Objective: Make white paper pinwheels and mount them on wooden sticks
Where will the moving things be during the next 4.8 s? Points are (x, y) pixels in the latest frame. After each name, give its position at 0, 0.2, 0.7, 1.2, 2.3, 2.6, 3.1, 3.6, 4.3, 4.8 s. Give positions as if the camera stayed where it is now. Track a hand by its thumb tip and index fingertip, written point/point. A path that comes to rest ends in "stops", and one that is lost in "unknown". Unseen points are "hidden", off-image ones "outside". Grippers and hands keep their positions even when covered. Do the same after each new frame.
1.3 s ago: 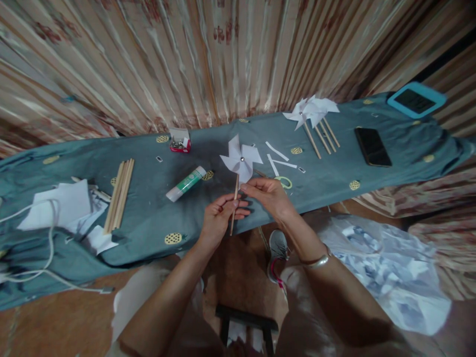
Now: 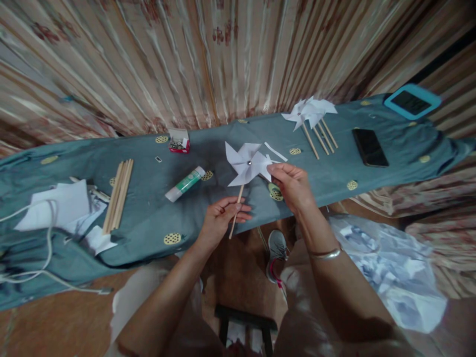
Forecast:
white paper pinwheel on a wooden stick: (248, 168) (247, 167) (245, 165) (244, 165) (248, 167) (247, 167) (242, 165) stops
right hand: (266, 168)/(270, 173) (263, 170)/(267, 174) (258, 173)/(263, 183) (253, 176)/(261, 187) (271, 162)/(271, 164) (264, 163)/(267, 166) (259, 166)/(262, 169) (256, 170)/(258, 172) (248, 175)/(252, 180) (243, 178)/(247, 183)

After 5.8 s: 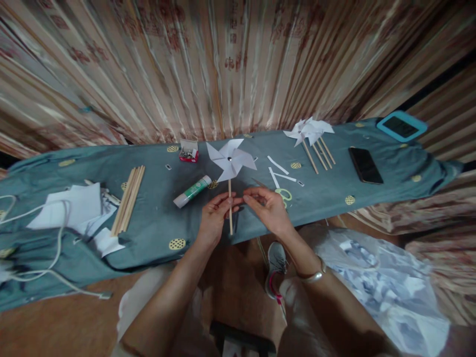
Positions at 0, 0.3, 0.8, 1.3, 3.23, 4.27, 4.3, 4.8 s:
white paper pinwheel on a wooden stick: (230, 165) (224, 164) (225, 151) (292, 136) (295, 140) stops
left hand: (237, 197)/(235, 196) (233, 196)/(232, 193) (226, 192)/(228, 191) (222, 195)/(225, 193) (82, 247)/(83, 258) (96, 224)/(99, 219) stops
right hand: (243, 197)/(242, 197) (230, 215)/(232, 219) (231, 206)/(234, 210) (301, 167)/(305, 168) (223, 205)/(220, 207) unknown

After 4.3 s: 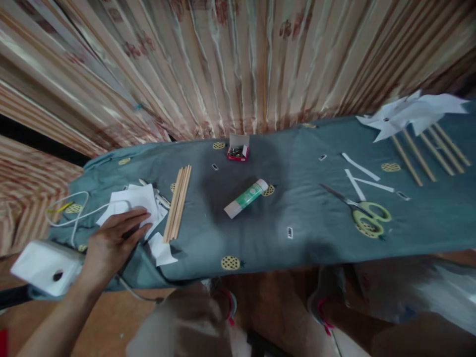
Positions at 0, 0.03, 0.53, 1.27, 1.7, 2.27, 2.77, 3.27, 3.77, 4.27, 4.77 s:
square sheet of white paper: (140, 202) (140, 202) (140, 202) (138, 200) (137, 199) (136, 206) (164, 187) (307, 239) (323, 242) (292, 227) (286, 225)
left hand: (149, 226)/(152, 219) (149, 226)/(152, 219) (151, 224)/(153, 219) (138, 219)/(145, 217) (142, 218)/(140, 221) (120, 211)/(116, 217) (172, 249)/(167, 246) (326, 279)/(332, 273) (292, 243)/(274, 241) (276, 234)/(258, 228) (287, 251)/(269, 229)

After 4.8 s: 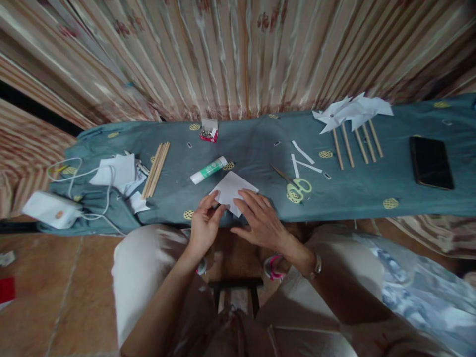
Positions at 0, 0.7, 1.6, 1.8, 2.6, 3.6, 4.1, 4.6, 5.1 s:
square sheet of white paper: (233, 191) (245, 195) (247, 197) (246, 197) (248, 194) (249, 196) (247, 198) (246, 187) (238, 196)
left hand: (226, 206)/(220, 194) (247, 239)/(234, 205) (235, 199)/(238, 193) (235, 199)/(238, 192) (248, 225)/(254, 201) (233, 225)/(242, 204) (221, 226)/(226, 204) (234, 212)/(245, 193) (237, 213)/(239, 210)
right hand: (235, 223)/(233, 202) (257, 207)/(248, 207) (256, 198)/(256, 201) (255, 197)/(257, 202) (256, 196)/(259, 201) (260, 204)/(262, 203) (267, 206)/(266, 208) (260, 202)/(258, 206) (260, 210)/(245, 203)

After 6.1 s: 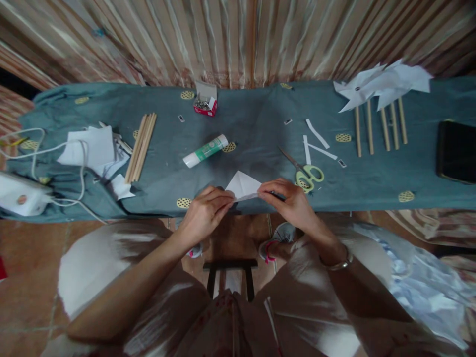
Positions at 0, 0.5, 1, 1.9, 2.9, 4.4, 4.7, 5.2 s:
square sheet of white paper: (242, 186) (242, 190) (241, 187) (241, 187) (246, 189) (250, 184) (247, 189) (228, 146)
green-handled scissors: (304, 172) (304, 172) (304, 172) (304, 172) (304, 172) (304, 172) (304, 172) (293, 168)
left hand: (232, 204)/(235, 203) (228, 199)/(229, 203) (241, 221)/(255, 203) (239, 219)/(250, 197) (231, 219)/(242, 199) (246, 192)/(243, 197) (250, 192)/(242, 191) (223, 149)/(220, 151)
right hand: (260, 195)/(258, 198) (255, 187)/(257, 192) (255, 187)/(255, 190) (254, 186)/(255, 184) (259, 195)/(257, 184) (274, 191)/(264, 191) (294, 177)/(290, 164) (297, 175)/(297, 166)

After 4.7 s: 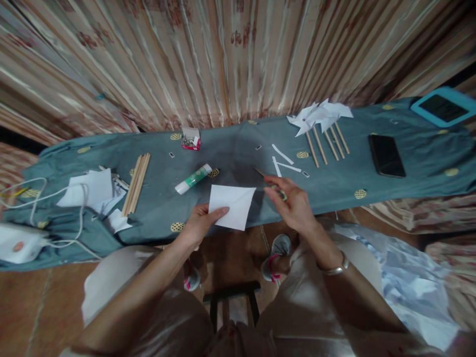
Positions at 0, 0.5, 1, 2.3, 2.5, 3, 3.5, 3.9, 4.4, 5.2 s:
square sheet of white paper: (231, 206) (213, 174) (200, 160) (209, 164) (209, 164) (209, 165) (209, 166) (211, 168) (212, 170) (214, 171)
green-handled scissors: (272, 182) (269, 184) (250, 181) (239, 199) stops
left hand: (232, 208)/(228, 209) (208, 177)/(207, 179) (197, 164)/(198, 164) (206, 168)/(203, 172) (206, 168)/(203, 172) (205, 169)/(202, 174) (206, 170)/(204, 175) (207, 172)/(206, 175) (209, 173)/(207, 177) (210, 174)/(209, 178)
right hand: (267, 192)/(263, 182) (274, 190)/(272, 183) (242, 187)/(240, 182) (233, 212)/(229, 205) stops

